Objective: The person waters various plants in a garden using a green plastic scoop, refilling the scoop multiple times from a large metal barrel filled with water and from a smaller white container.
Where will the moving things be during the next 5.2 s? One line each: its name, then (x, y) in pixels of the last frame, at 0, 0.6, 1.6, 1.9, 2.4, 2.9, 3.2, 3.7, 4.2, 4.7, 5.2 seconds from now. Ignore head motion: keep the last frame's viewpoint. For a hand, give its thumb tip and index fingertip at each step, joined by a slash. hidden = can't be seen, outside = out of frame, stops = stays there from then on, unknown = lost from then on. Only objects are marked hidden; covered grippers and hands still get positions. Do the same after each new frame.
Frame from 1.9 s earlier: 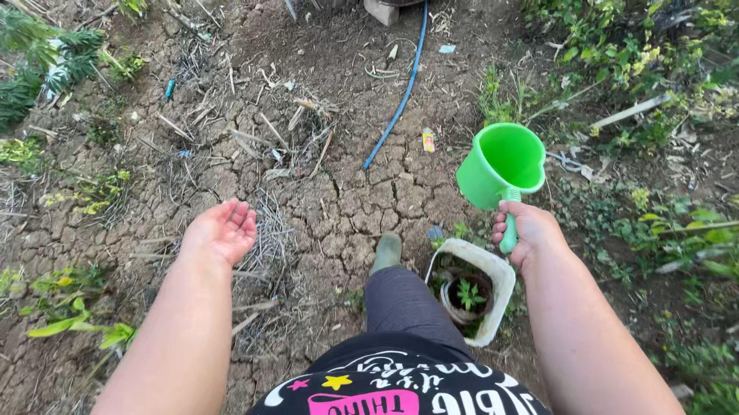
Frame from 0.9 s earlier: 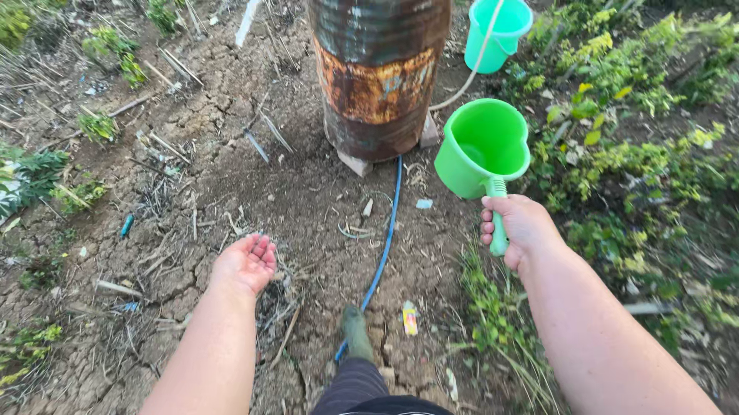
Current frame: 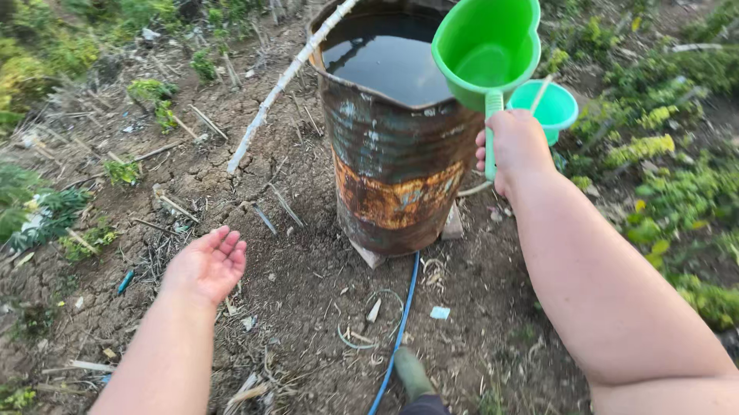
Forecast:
green plastic water scoop: (487, 54) (436, 30) (395, 37) (353, 21) (203, 190) outside outside hidden hidden hidden hidden
left hand: (217, 231)/(225, 230) (220, 242)/(227, 241) (180, 301)/(185, 297) (168, 343)/(174, 339) outside outside outside outside unknown
right hand: (489, 119)/(487, 122) (453, 71)/(457, 61) (408, 56)/(413, 57) (381, 48)/(386, 49) (276, 202)/(282, 196) outside outside outside unknown

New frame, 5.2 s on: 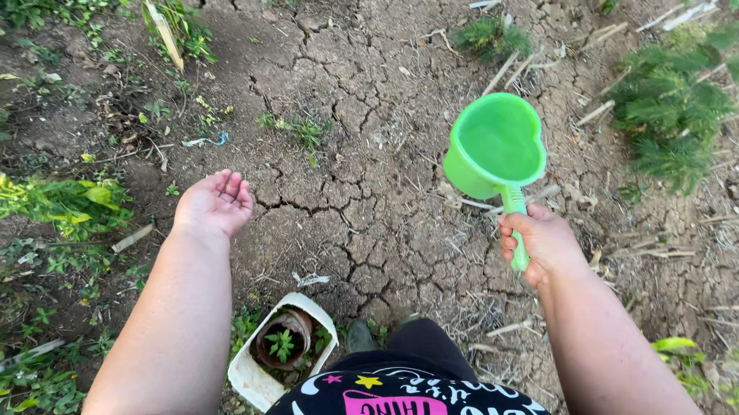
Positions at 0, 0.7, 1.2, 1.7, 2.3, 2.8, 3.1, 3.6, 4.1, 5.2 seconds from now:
green plastic water scoop: (495, 148) outside outside outside outside outside outside outside outside outside
left hand: (220, 174)/(227, 173) (252, 60)/(257, 60) outside outside outside outside outside outside outside outside
right hand: (502, 221)/(508, 217) (503, 28)/(506, 28) outside outside outside outside outside outside outside outside

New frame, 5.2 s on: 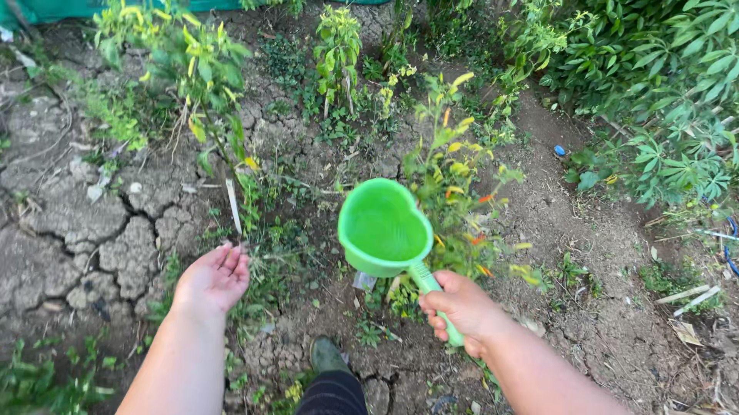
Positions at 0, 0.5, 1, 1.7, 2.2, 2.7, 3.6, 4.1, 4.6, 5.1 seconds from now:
green plastic water scoop: (385, 229) (326, 116) (367, 47) outside outside outside outside outside outside outside
left hand: (223, 247)/(230, 246) (183, 158)/(191, 159) (244, 83)/(251, 86) (339, 13)/(344, 18) outside outside outside outside outside outside
right hand: (422, 303)/(424, 296) (352, 178)/(354, 177) (381, 98)/(386, 96) (458, 40)/(463, 39) (483, 18)/(488, 18) (506, 0)/(509, 1) (544, 0)/(549, 2) outside outside outside

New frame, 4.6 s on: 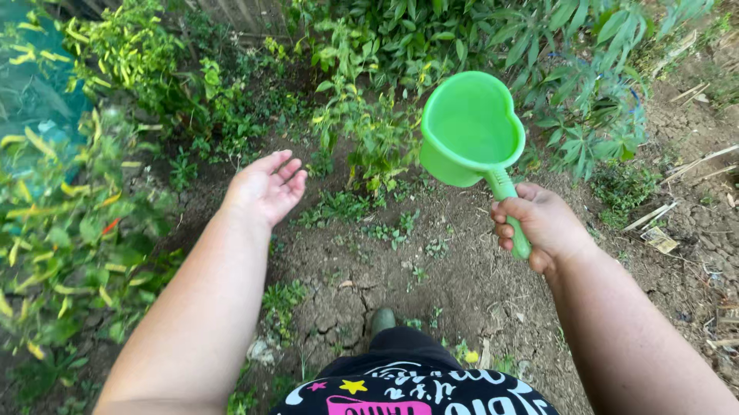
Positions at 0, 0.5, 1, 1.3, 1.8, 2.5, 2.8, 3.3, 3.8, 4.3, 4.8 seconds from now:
green plastic water scoop: (471, 130) (445, 58) outside outside outside outside (421, 10) (394, 17) (422, 25) (421, 18) (425, 25)
left hand: (279, 155)/(288, 154) (349, 72)/(355, 75) (352, 37)/(358, 40) (352, 27)/(358, 29) (370, 7)/(374, 7) (402, 38)/(408, 39) (387, 55)/(388, 59) (361, 69)/(364, 73) (386, 77)/(390, 80) (381, 75)/(391, 75) (395, 71)/(399, 75)
right hand: (498, 207)/(499, 201) (466, 127)/(471, 126) (411, 66)/(413, 64) (398, 43)/(402, 42) (415, 27)/(418, 30) (459, 53)/(464, 55) (445, 68)/(452, 67) (426, 75)/(430, 71) (448, 83)/(454, 78) stops

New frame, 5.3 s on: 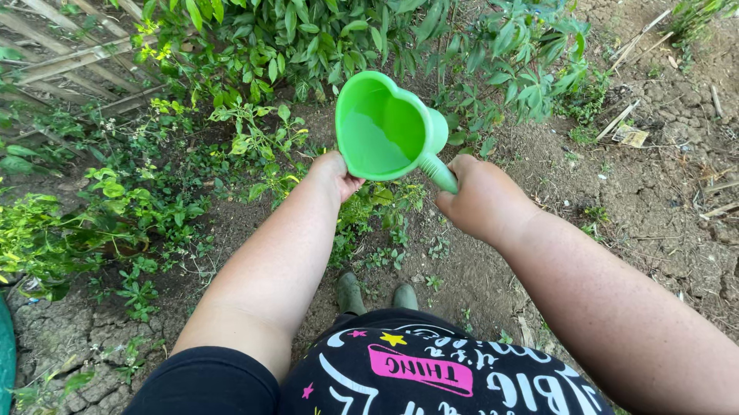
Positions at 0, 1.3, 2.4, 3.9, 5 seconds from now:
green plastic water scoop: (389, 127) (291, 78) (375, 114) (382, 111) (324, 111)
left hand: (352, 152)/(359, 149) (276, 110)/(285, 104) (342, 151)/(348, 150) (347, 152)/(351, 154) (314, 152)/(315, 151)
right hand: (441, 200)/(451, 183) (352, 147)/(366, 131) (434, 180)/(443, 161) (441, 183)/(449, 160) (401, 174)/(406, 154)

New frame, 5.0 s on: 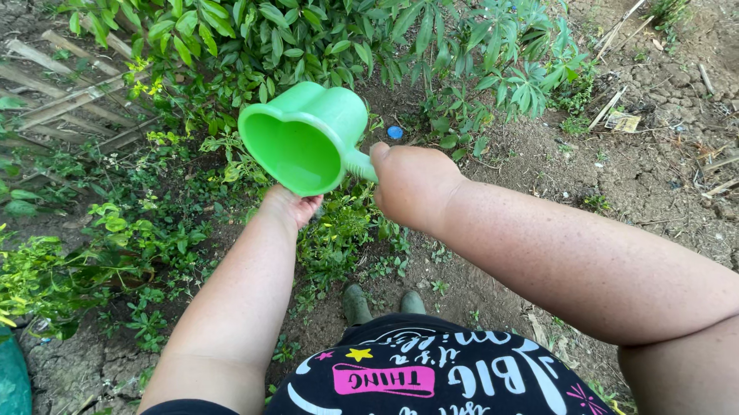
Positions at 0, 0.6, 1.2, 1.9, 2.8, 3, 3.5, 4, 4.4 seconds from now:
green plastic water scoop: (305, 137) (319, 135) (297, 142) (343, 129) (303, 135) (320, 133) (322, 131) (285, 140) (301, 139)
left hand: (304, 173)/(306, 172) (322, 174)/(323, 176) (308, 176)/(308, 177) (341, 172)/(342, 174) (327, 175)/(325, 179) (335, 174)/(335, 179) (339, 170)/(338, 170) (320, 172)/(316, 170) (321, 169)/(324, 170)
right hand: (385, 191)/(388, 170) (400, 195)/(405, 174) (384, 200)/(387, 177) (429, 188)/(425, 171) (398, 189)/(393, 173) (413, 190)/(407, 174) (415, 196)/(409, 178) (384, 204)/(369, 174) (397, 211)/(385, 188)

